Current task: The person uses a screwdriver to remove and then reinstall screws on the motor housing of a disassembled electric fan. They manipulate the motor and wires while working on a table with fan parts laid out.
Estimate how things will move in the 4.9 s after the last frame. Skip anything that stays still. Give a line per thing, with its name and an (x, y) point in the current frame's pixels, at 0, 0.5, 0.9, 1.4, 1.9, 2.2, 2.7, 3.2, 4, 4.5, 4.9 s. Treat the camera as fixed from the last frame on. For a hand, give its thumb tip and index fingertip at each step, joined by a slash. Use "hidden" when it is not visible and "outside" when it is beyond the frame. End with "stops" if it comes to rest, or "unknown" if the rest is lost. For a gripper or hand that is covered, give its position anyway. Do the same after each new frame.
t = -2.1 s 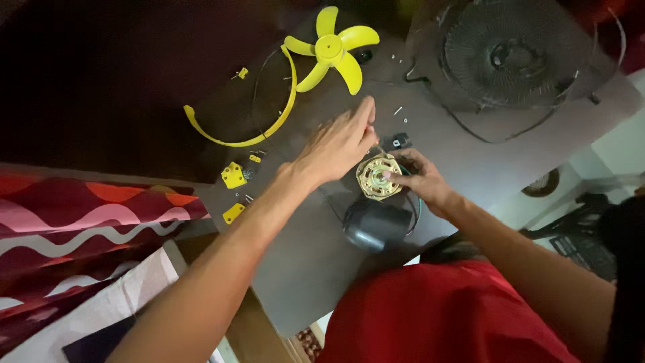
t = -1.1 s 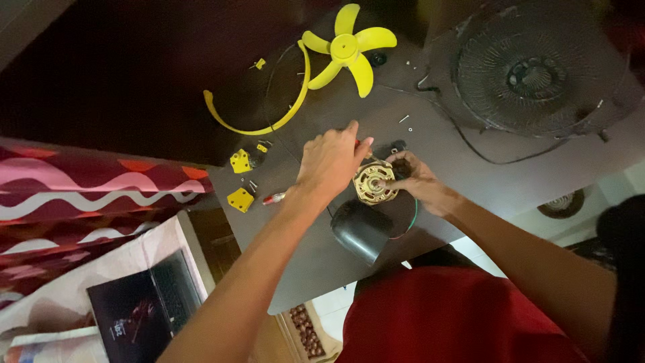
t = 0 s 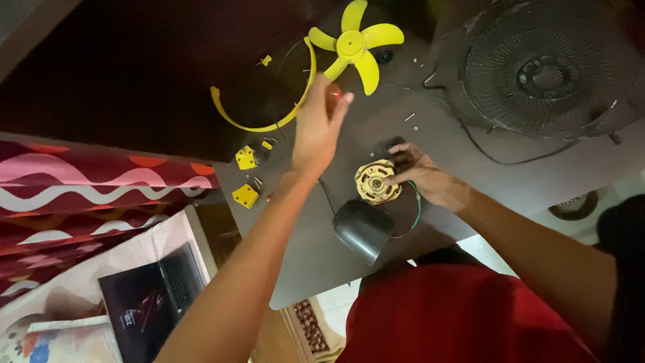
brass-colored fan motor: (377, 183) (378, 183) (379, 183) (381, 180) (382, 180) (382, 178) (384, 171) (386, 170) (390, 170) (386, 170) (377, 178)
red-handled screwdriver: (335, 96) (377, 146) (387, 146) (384, 143) (359, 143) (367, 139) (375, 135) (381, 135) (390, 95) (367, 106) (317, 169)
long silver screw: hidden hidden hidden hidden (367, 156) (377, 147) (381, 138) (385, 142) (398, 100) (388, 101) (388, 101)
small silver nut: (372, 154) (372, 154) (372, 154) (372, 154) (372, 154) (372, 154) (372, 154) (387, 144) (389, 119) (391, 104) (391, 104)
left hand: (350, 98)/(334, 92) (386, 161)/(371, 149) (390, 163)/(378, 149) (384, 159)/(373, 143) (362, 153)/(351, 142) (376, 146)/(362, 140) (383, 151)/(376, 134) (387, 146)/(383, 127) (399, 107)/(391, 100) (385, 101)/(374, 107) (330, 164)/(323, 165)
right hand: (389, 183)/(391, 153) (389, 182)/(396, 146) (381, 179)/(394, 139) (386, 178)/(398, 140) (394, 173)/(407, 149) (398, 168)/(406, 150) (399, 167)/(406, 150) (402, 165)/(407, 150) (399, 170)/(409, 147) (393, 180)/(409, 151) (376, 198)/(389, 150)

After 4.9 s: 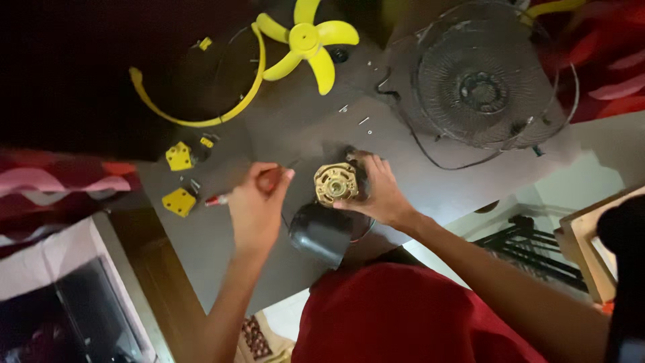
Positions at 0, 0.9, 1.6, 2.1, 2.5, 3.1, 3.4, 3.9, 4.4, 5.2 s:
red-handled screwdriver: (272, 177) (289, 182) (294, 181) (302, 171) (317, 159) hidden hidden hidden hidden (306, 166)
left hand: (289, 172)/(278, 172) (304, 181)/(294, 177) (309, 183)/(299, 182) (309, 174)/(299, 171) (315, 159)/(305, 147) (312, 155)/(299, 144) (313, 156)/(295, 151) (318, 171)/(314, 152) (317, 147)/(291, 144) (305, 145)/(291, 157)

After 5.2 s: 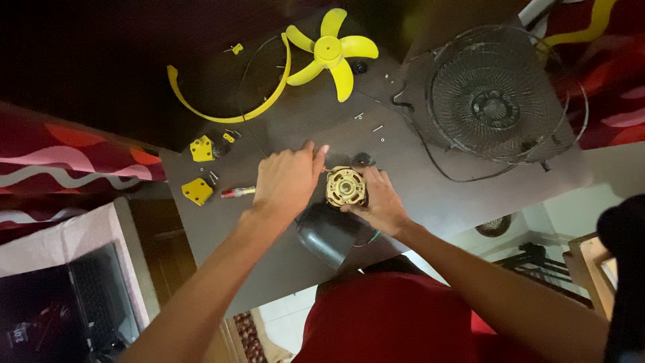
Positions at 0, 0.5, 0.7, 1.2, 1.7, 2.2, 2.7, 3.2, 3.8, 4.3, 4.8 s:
left hand: (324, 149)/(309, 160) (329, 168)/(319, 161) (323, 158)/(312, 161) (317, 168)/(305, 160) (313, 152)/(296, 160) (320, 160)/(307, 158) (329, 149)/(308, 147) (325, 157)/(309, 159) (323, 159)/(311, 153) (327, 166)/(313, 151) (319, 155)/(300, 160)

